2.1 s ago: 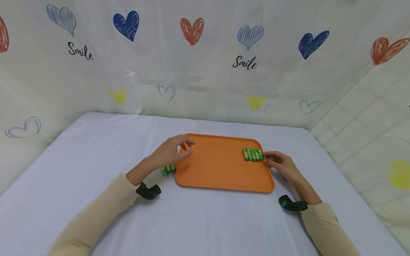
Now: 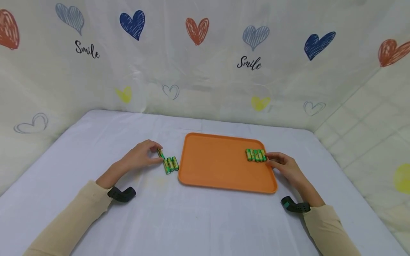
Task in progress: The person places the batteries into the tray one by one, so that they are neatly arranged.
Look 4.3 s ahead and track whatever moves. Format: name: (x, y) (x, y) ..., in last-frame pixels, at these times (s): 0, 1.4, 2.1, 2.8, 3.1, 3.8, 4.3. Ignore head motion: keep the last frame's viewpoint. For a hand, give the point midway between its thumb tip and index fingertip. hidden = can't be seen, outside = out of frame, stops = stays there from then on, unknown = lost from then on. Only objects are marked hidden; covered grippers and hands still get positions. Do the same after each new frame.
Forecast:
green and yellow battery: (161, 154) (170, 148) (187, 143) (208, 142) (216, 142) (233, 141) (242, 145)
left hand: (166, 155) (176, 150) (192, 146) (213, 144) (222, 144) (239, 145) (249, 148)

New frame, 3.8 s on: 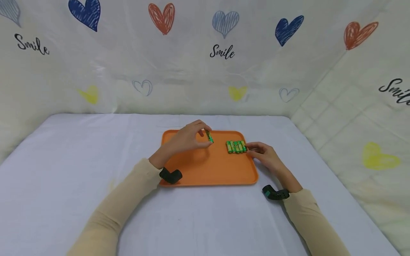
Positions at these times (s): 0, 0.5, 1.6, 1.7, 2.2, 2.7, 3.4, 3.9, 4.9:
green and yellow battery: (209, 136) (220, 139) (224, 146) stops
left hand: (217, 139) (227, 141) (233, 147) (233, 147) (231, 144) (223, 144) (211, 145) (198, 146) (168, 152)

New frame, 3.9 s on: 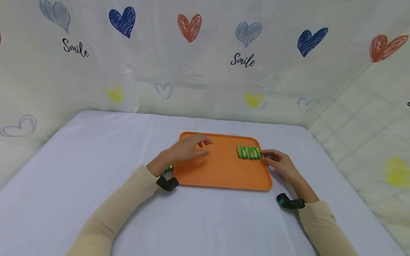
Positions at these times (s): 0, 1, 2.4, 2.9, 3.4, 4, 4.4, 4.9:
green and yellow battery: (162, 167) (162, 167) (160, 160) (174, 153) (193, 150) (217, 147) (227, 148) (234, 148)
left hand: (215, 149) (186, 153) (167, 163) (180, 156) (200, 154) (224, 151) (234, 152) (241, 151)

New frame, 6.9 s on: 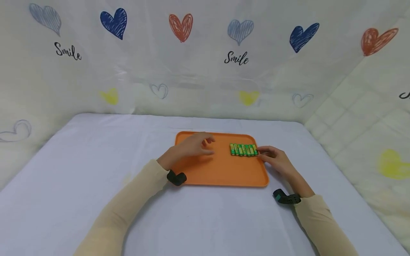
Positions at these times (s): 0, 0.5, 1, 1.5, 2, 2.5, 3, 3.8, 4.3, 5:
green and yellow battery: (163, 166) (163, 166) (163, 166) (161, 163) (161, 161) (164, 155) (175, 151) (203, 149) (214, 147) (228, 148)
left hand: (220, 148) (201, 148) (179, 155) (168, 165) (167, 163) (172, 158) (182, 153) (210, 153) (221, 151) (235, 150)

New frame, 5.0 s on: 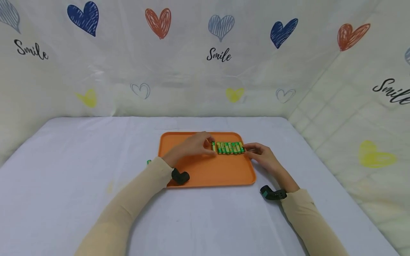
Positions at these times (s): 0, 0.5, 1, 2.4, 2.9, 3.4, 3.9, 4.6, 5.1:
green and yellow battery: (149, 163) (149, 163) (149, 163) (149, 163) (148, 165) (148, 164) (153, 155) (177, 149) (197, 148)
left hand: (221, 149) (224, 148) (213, 148) (160, 156) (157, 165) (157, 164) (162, 156) (185, 151) (204, 149)

